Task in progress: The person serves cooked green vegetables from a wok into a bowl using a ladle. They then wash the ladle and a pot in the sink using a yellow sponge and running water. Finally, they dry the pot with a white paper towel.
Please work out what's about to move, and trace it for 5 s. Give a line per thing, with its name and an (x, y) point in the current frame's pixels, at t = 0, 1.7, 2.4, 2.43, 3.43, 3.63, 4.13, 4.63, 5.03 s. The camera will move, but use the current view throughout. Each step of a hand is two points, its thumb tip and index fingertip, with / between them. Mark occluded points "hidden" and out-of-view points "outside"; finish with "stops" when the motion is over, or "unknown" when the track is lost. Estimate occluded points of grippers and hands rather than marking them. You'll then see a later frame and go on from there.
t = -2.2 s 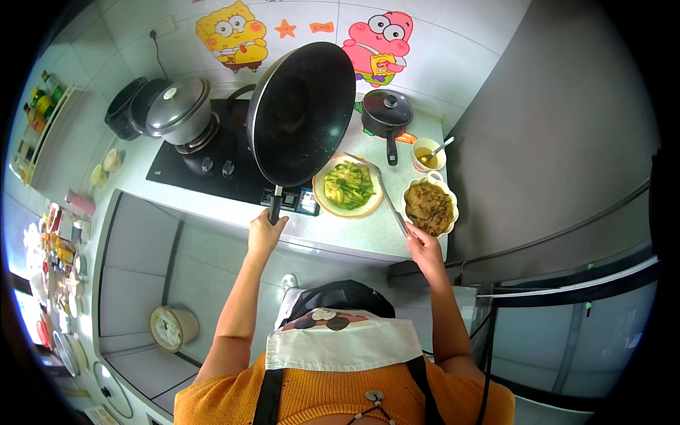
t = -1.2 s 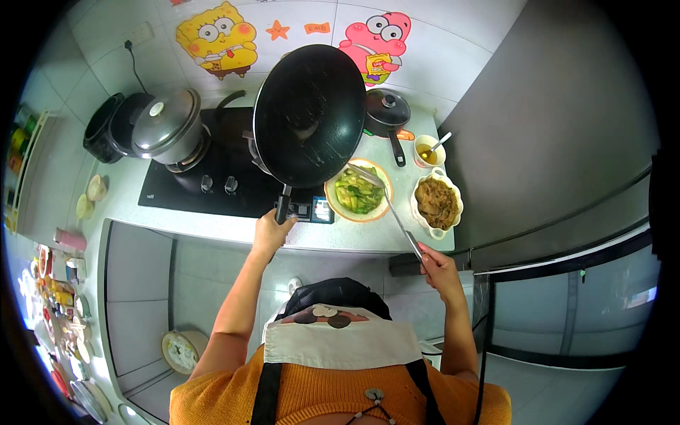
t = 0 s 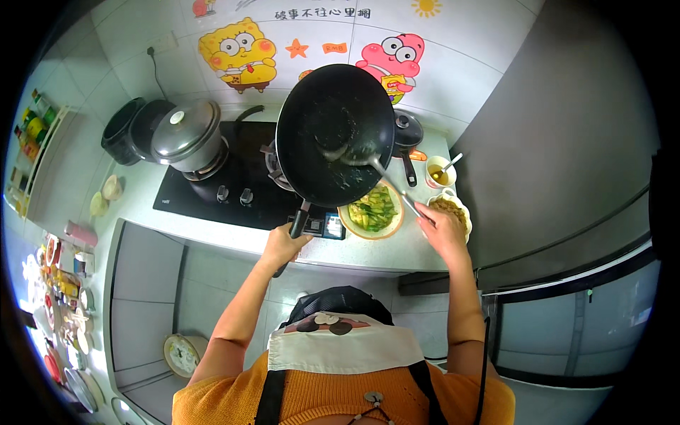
black wok: (335, 135) (283, 142) (295, 144) (296, 144) (303, 124) stops
metal spatula: (384, 173) (313, 165) (321, 139) (321, 139) (321, 139) (321, 139) (321, 139) hidden hidden
left hand: (309, 237)/(300, 241) (299, 204)/(293, 214) (340, 186)/(349, 196) (340, 185)/(349, 195) (234, 309)/(241, 304) (195, 354)/(204, 350) (171, 386)/(177, 384) (111, 358)/(114, 357) (92, 340)/(94, 339)
right hand: (419, 220)/(418, 205) (367, 188)/(361, 185) (423, 189)/(410, 187) (424, 190)/(412, 187) (323, 240)/(313, 236) (252, 276)/(245, 274) (155, 311)/(156, 313) (91, 303)/(93, 306) (77, 288)/(80, 292)

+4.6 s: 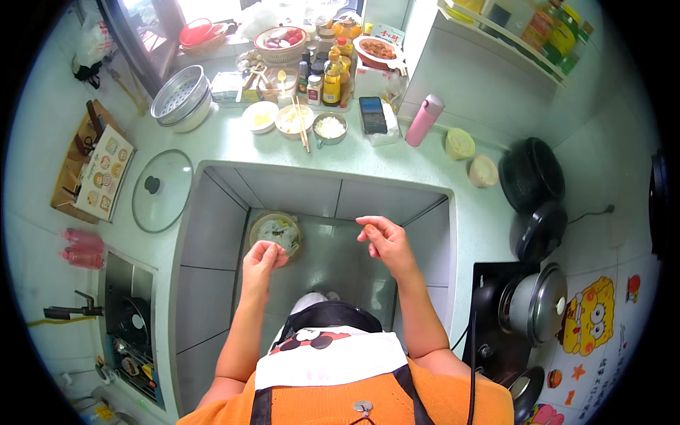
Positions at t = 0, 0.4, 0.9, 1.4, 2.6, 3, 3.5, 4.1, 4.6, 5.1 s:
left hand: (274, 245)/(278, 249) (281, 174)/(283, 175) (292, 129)/(296, 132) (290, 142)/(292, 142) (220, 229)/(220, 227) (202, 226)/(204, 229) (159, 319)/(158, 319) (130, 359)/(137, 362) (129, 362)/(129, 358) (130, 359)/(133, 357)
right hand: (367, 226)/(359, 221) (366, 151)/(358, 151) (362, 114)/(355, 116) (350, 111)/(344, 115) (258, 183)/(256, 182) (242, 175)/(238, 176) (174, 211)/(172, 214) (122, 300)/(123, 300) (100, 295)/(99, 291) (93, 290)/(85, 292)

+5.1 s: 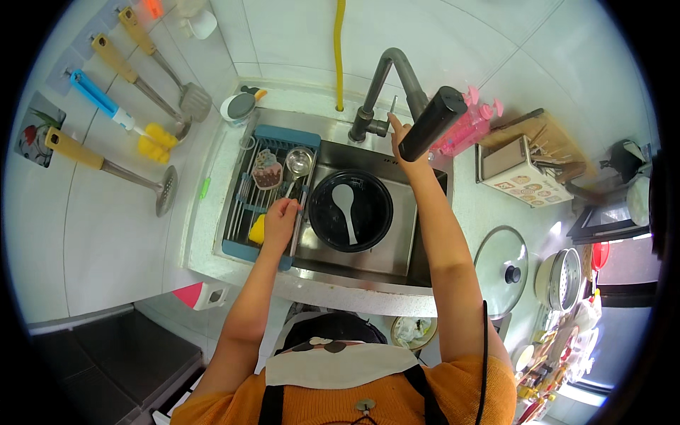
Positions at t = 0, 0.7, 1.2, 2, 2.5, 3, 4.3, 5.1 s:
white plastic rice paddle: (346, 208) (346, 208) (346, 208) (346, 208) (346, 208) (347, 207) (329, 212) (241, 203)
left hand: (294, 204)/(298, 208) (306, 214)/(307, 213) (322, 205)/(321, 200) (388, 168)/(387, 176) (336, 186)/(334, 198) (292, 222)/(292, 212) (313, 230)/(314, 230) (225, 223)/(231, 233)
right hand: (397, 134)/(393, 114) (404, 146)/(402, 127) (374, 178)/(373, 177) (443, 228)/(438, 229) (402, 218)/(400, 225) (345, 225)/(351, 219) (338, 210)/(328, 216) (279, 234)/(281, 215)

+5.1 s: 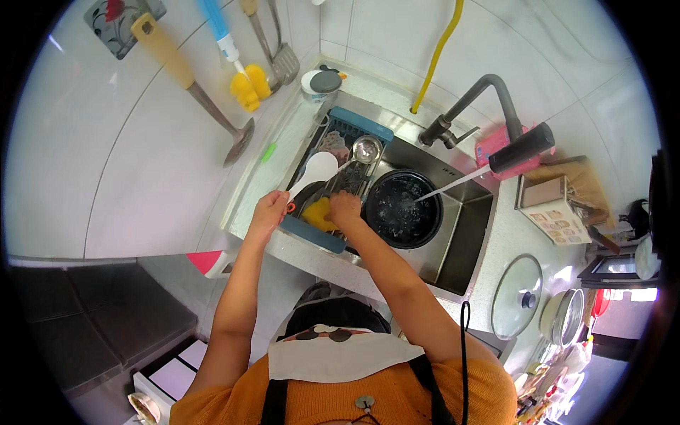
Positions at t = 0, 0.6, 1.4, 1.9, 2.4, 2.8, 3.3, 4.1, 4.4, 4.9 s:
white plastic rice paddle: (310, 175) (409, 191) (437, 206) (439, 207) (435, 213) (418, 205) (415, 193) (428, 198) stops
yellow sponge: (319, 214) (442, 219) (444, 197) (432, 193) (434, 193) (428, 191) (421, 191) (433, 192) (423, 192) (425, 194)
left hand: (287, 193)/(290, 204) (381, 203)/(374, 208) (408, 209)/(406, 217) (404, 206)/(405, 212) (403, 208)/(395, 201) (393, 207)/(381, 203) (393, 195)/(383, 191) (400, 203)/(388, 207) (404, 202)/(394, 209) (406, 212)/(397, 226)
right hand: (329, 217)/(334, 198) (442, 226)/(451, 218) (442, 210)/(444, 191) (432, 190)/(430, 183) (442, 183)/(428, 184) (426, 188)/(422, 180) (419, 204)/(424, 173) (431, 180)/(427, 178) (433, 183)/(421, 179) (430, 182)/(426, 182)

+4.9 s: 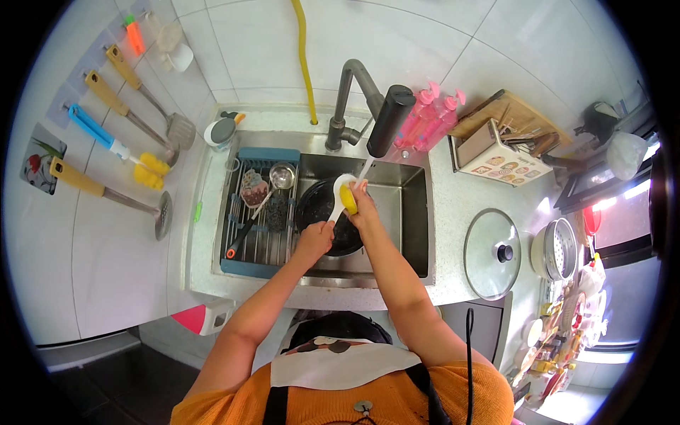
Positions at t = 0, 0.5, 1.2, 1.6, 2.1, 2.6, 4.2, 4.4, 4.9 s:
white plastic rice paddle: (339, 202) (340, 203) (336, 210) (326, 216) (337, 214) (359, 202) (343, 193) (343, 194) (352, 190)
yellow sponge: (348, 198) (362, 200) (357, 203) (325, 210) (349, 197) (361, 202) (349, 206) (359, 219) (368, 216)
left hand: (332, 222)/(330, 238) (326, 230)/(318, 230) (327, 232)/(330, 234) (325, 229)/(329, 233) (330, 234)/(332, 240) (344, 224)/(346, 228) (329, 175)/(324, 175) (324, 176)/(319, 176) (335, 174)/(337, 174)
right hand: (352, 184)/(351, 185) (372, 187)/(358, 189) (356, 194)/(358, 183) (329, 210)/(327, 195) (347, 186)/(345, 186) (357, 197)/(360, 192) (344, 209)/(345, 197) (355, 224)/(353, 213) (365, 210)/(366, 211)

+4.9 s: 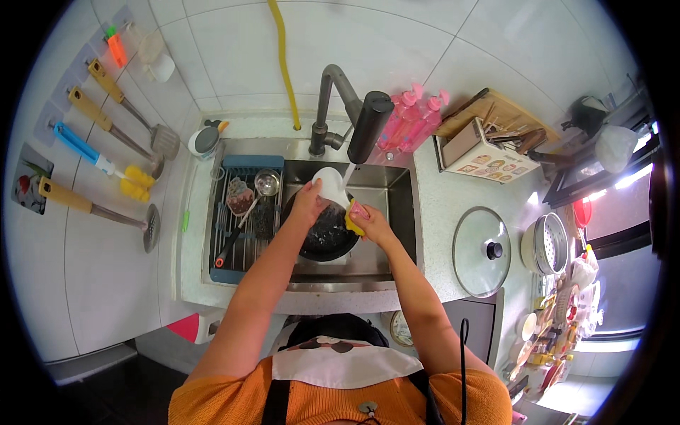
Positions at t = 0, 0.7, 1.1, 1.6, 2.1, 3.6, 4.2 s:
white plastic rice paddle: (337, 194) (323, 201) (325, 215) (319, 220) (332, 218) (314, 208) (364, 189)
yellow sponge: (354, 220) (359, 223) (343, 194) (329, 207) (352, 194) (347, 209) (327, 233)
left hand: (320, 180)/(321, 179) (320, 195)/(325, 196) (326, 219)/(330, 215) (323, 225)/(327, 224) (315, 228)/(324, 238) (305, 224)/(301, 233) (349, 203)/(343, 198)
right hand: (351, 215)/(352, 215) (365, 214)/(364, 215) (347, 199)/(352, 180) (332, 199)/(334, 189) (355, 182)/(353, 180) (351, 196)/(349, 207) (378, 187)/(376, 184)

